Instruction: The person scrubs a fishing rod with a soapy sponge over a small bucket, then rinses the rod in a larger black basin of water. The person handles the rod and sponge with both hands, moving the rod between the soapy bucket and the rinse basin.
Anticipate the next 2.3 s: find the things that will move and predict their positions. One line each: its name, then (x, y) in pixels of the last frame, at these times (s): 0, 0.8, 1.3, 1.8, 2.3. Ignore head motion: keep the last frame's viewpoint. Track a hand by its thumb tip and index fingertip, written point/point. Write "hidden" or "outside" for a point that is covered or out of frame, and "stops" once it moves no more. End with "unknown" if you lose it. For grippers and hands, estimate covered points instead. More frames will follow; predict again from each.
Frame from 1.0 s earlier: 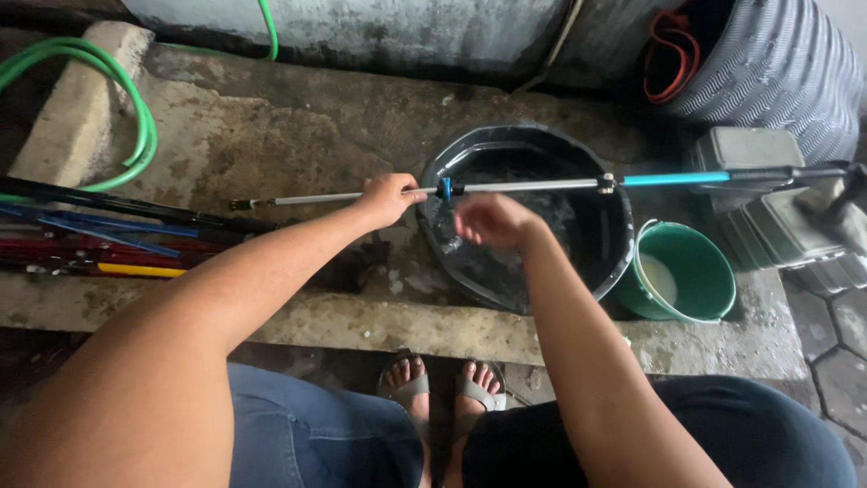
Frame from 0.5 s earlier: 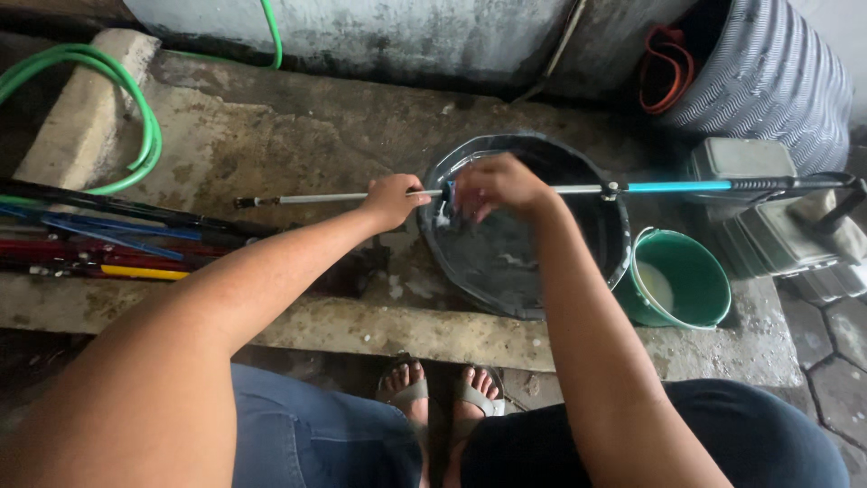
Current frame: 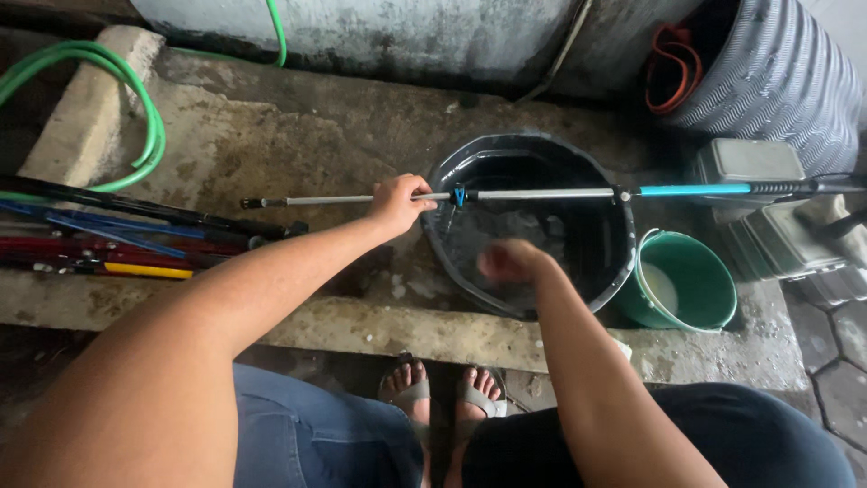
silver and blue telescopic rod: (558, 194) (622, 197) (669, 220) (688, 232) (702, 241)
left hand: (452, 207)/(442, 197) (490, 193)/(493, 187) (479, 208)/(477, 198) (502, 253)/(497, 247) (566, 281)/(545, 273)
right hand: (488, 257)/(482, 267) (491, 208)/(492, 196) (526, 212)/(520, 207) (544, 221)/(538, 214) (558, 231)/(556, 229)

